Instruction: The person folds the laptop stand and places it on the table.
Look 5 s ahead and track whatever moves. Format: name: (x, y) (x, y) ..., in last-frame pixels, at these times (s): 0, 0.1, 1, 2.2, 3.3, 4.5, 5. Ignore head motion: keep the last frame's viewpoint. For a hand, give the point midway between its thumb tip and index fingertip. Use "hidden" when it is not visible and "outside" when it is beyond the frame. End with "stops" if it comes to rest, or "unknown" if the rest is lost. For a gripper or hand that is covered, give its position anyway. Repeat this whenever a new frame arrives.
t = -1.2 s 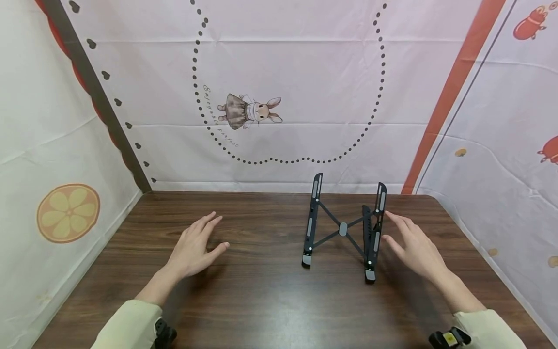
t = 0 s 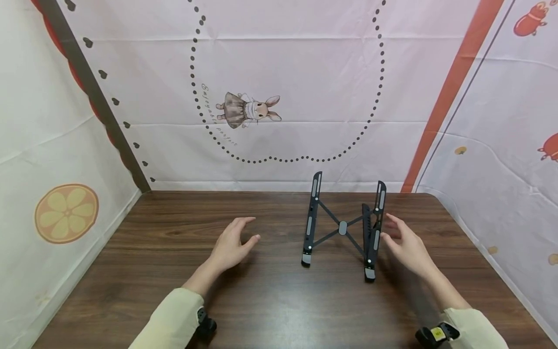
black folding laptop stand: (343, 228) (343, 228) (343, 228) (343, 228) (343, 228) (322, 227) (312, 226)
left hand: (253, 228) (256, 228) (278, 227) (300, 224) (305, 227) (285, 230) (275, 231)
right hand: (383, 224) (383, 225) (377, 230) (376, 234) (376, 237) (354, 232) (343, 230)

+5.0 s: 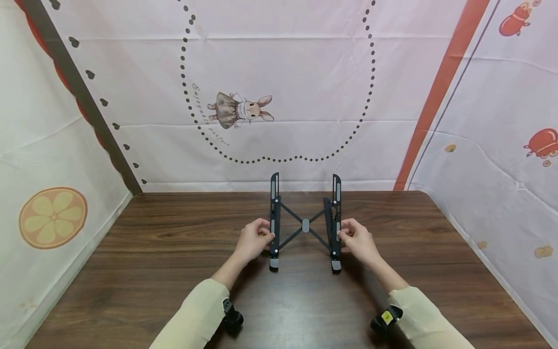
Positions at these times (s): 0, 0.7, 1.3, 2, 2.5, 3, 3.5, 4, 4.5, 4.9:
black folding laptop stand: (306, 226) (286, 224) (280, 223) (280, 222) (279, 222) (279, 222) (278, 222) (277, 220) (276, 218) (278, 215)
left hand: (269, 232) (249, 231) (242, 230) (242, 231) (242, 232) (243, 232) (243, 232) (243, 231) (246, 231) (251, 232)
right hand: (336, 229) (316, 227) (309, 227) (309, 228) (309, 228) (307, 228) (306, 228) (304, 228) (300, 228) (298, 228)

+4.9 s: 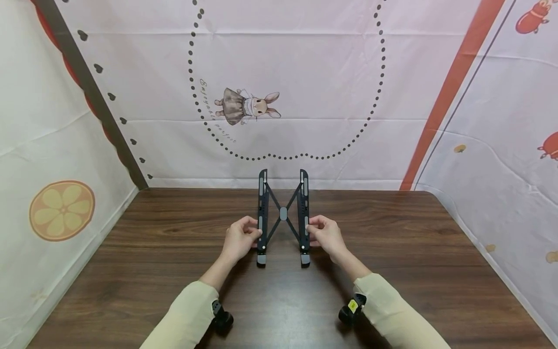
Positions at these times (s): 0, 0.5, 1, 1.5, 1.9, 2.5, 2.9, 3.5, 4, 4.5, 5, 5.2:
left hand: (256, 229) (262, 229) (264, 229) (270, 229) (274, 229) (281, 230) (282, 230) (283, 230) (281, 229) (284, 240) (286, 252) (287, 254)

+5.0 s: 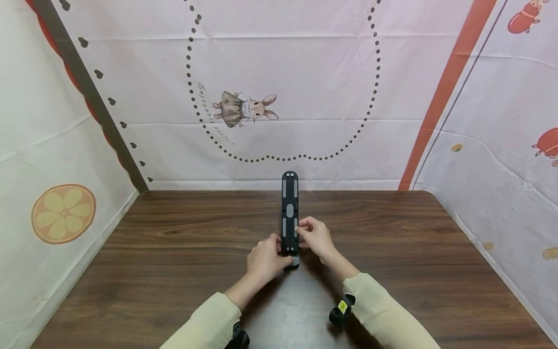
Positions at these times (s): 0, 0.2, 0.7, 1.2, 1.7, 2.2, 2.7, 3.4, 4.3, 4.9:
left hand: (284, 252) (286, 254) (289, 254) (287, 253) (283, 250) (278, 247) (271, 246) (264, 243) (256, 238) (253, 236)
right hand: (293, 228) (293, 228) (293, 228) (293, 228) (293, 228) (294, 229) (294, 228) (307, 212) (318, 194) (317, 197)

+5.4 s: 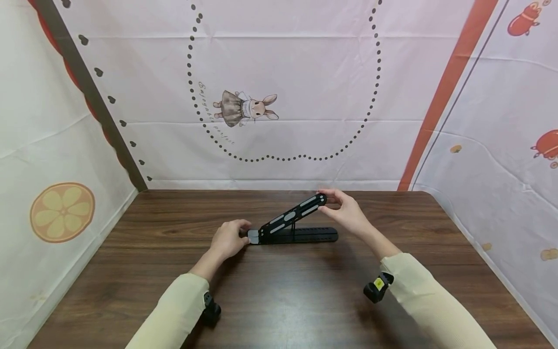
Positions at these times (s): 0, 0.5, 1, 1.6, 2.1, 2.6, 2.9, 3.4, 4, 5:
left hand: (246, 232) (244, 230) (242, 224) (256, 226) (261, 224) (259, 219) stops
right hand: (316, 199) (314, 201) (311, 203) (310, 203) (310, 203) (306, 203) (306, 201) (313, 209) (314, 233) (315, 244)

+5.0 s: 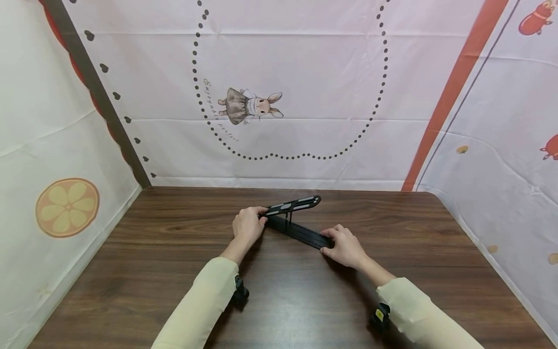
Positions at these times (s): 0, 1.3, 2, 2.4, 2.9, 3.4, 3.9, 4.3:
left hand: (263, 213) (269, 210) (272, 208) (272, 210) (273, 210) (276, 209) stops
right hand: (319, 243) (314, 259) (309, 266) (310, 265) (310, 265) (308, 266) (302, 266) (298, 268)

